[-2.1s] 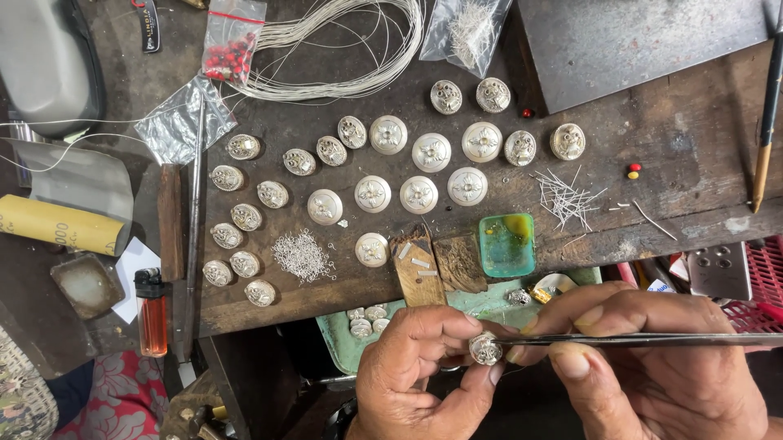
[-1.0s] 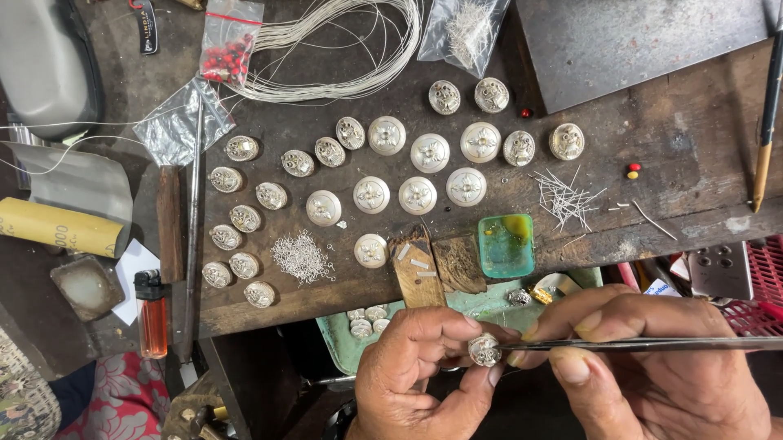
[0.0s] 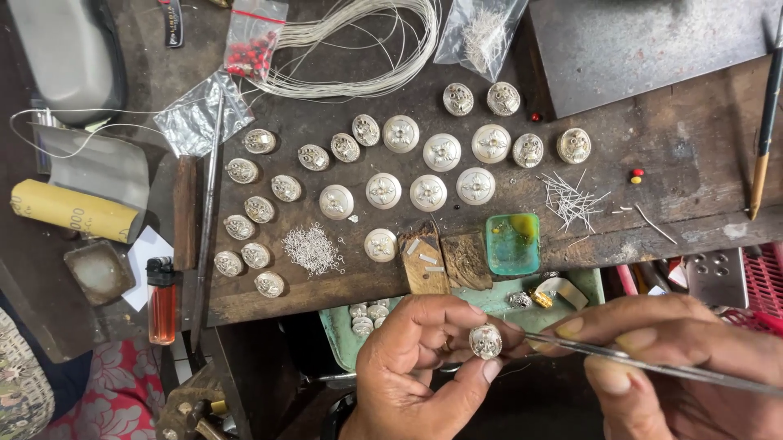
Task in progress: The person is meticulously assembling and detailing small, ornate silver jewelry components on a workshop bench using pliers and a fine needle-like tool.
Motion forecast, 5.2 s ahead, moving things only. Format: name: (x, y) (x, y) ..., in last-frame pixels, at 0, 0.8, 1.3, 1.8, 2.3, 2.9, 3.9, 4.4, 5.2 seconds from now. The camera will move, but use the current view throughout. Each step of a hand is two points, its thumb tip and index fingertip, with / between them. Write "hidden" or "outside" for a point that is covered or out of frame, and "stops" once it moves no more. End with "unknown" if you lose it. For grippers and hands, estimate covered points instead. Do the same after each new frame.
long metal tweezers: (655, 365) (592, 403) (586, 400) (583, 395) (587, 396) (597, 386) (591, 388) (589, 388) (597, 390)
right hand: (610, 352)/(644, 346) (611, 418)/(552, 369) (567, 409)/(581, 382) (564, 406)/(577, 378) (572, 408)/(580, 390) (563, 385)/(550, 354) (564, 387)/(576, 356) (565, 387)/(579, 361) (572, 380)/(597, 363)

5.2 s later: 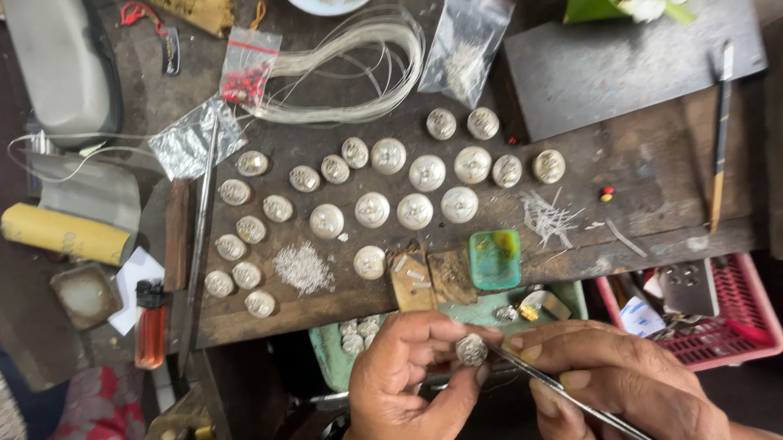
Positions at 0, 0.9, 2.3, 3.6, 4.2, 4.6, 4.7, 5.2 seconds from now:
long metal tweezers: (573, 396) (581, 312) (565, 416) (558, 407) (556, 407) (558, 408) (560, 409) (565, 410)
left hand: (489, 361)/(462, 334) (487, 375)/(461, 336) (482, 377)/(454, 345) (490, 375)/(462, 343) stops
right hand: (551, 388)/(571, 370) (530, 273)/(553, 282) (546, 411)/(554, 403) (540, 408)/(553, 390) (540, 407)/(556, 395) (541, 413)/(557, 397) (541, 409)/(560, 394) (548, 416)/(559, 397)

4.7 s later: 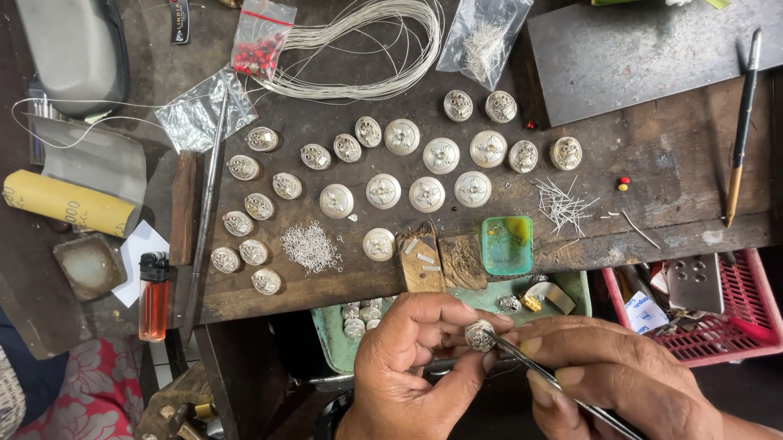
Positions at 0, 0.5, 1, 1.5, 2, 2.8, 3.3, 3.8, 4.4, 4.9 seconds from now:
ornate silver filigree piece: (480, 336) (479, 337) (480, 337) (480, 336) (481, 337) (477, 348) (470, 353) (472, 340) stops
long metal tweezers: (568, 389) (572, 391) (570, 388) (570, 387) (571, 386) (673, 385) (655, 415) (607, 398) (589, 391) (590, 385)
left hand: (497, 353)/(471, 320) (496, 352)/(473, 321) (495, 352)/(472, 319) (494, 350)/(472, 318) (496, 350)/(473, 319) (494, 368)/(470, 333) (482, 370)/(463, 335) (486, 361)/(464, 323) stops
right hand: (546, 389)/(569, 373) (553, 397)/(567, 377) (552, 391)/(569, 372) (554, 391)/(567, 371) (554, 394)/(569, 372) (607, 377)/(623, 335) (588, 394)/(591, 356) (561, 390)/(555, 352) (550, 388)/(543, 354) (551, 374)/(542, 348)

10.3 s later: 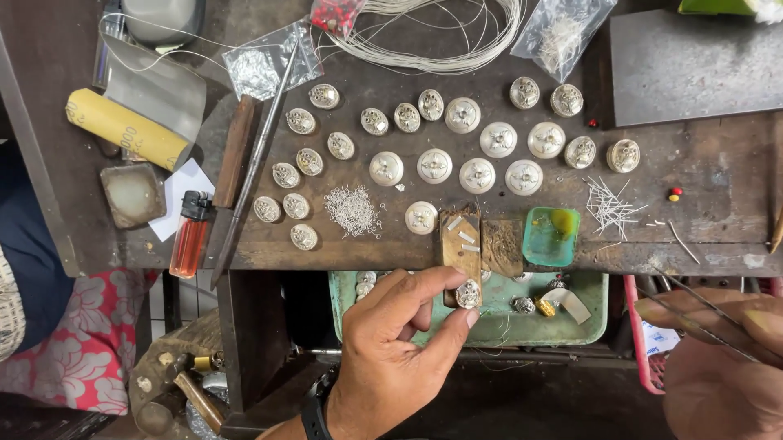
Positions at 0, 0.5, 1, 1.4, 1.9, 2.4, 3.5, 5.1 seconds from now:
long metal tweezers: (716, 321) (603, 360) (576, 359) (558, 358) (541, 351) (551, 350) outside outside
left hand: (468, 311)/(461, 278) (469, 306)/(458, 273) (466, 306)/(456, 270) (460, 304)/(451, 274) (460, 299)/(451, 267) (460, 302)/(450, 261) (494, 375)/(476, 344) unknown
right hand: (760, 360)/(749, 314) (569, 359)/(568, 317) (530, 358)/(542, 320) (514, 361)/(520, 324) (506, 353)/(509, 325) (499, 350)/(511, 318) outside outside

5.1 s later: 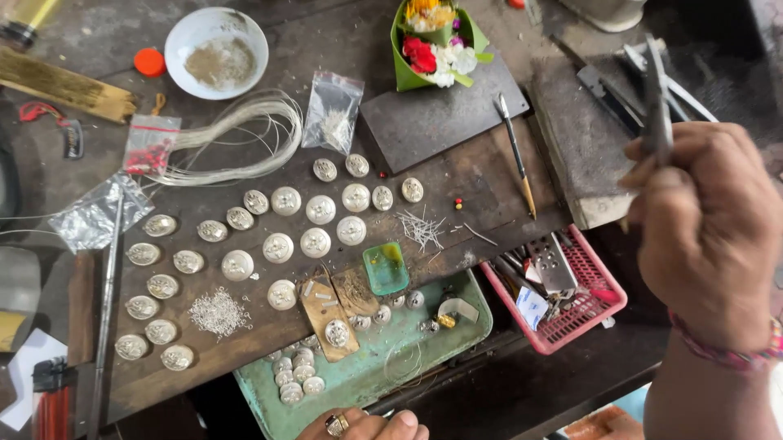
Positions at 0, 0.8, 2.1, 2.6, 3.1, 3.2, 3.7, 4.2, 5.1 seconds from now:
steel pointed pliers: (658, 112) (497, 337) (415, 374) (436, 371) (423, 386) (428, 379) (355, 407) (332, 421) (340, 426)
thin silver wire strand: (403, 362) (411, 357) (407, 421) (384, 421) (365, 418) (370, 414) outside outside outside
right hand: (664, 174)/(645, 185) (504, 358)/(512, 370) (398, 429)/(408, 417) (400, 400)/(408, 402) (381, 383)/(401, 406) (393, 390)/(404, 400) (366, 428)/(381, 402) outside/(362, 430) outside/(375, 425)

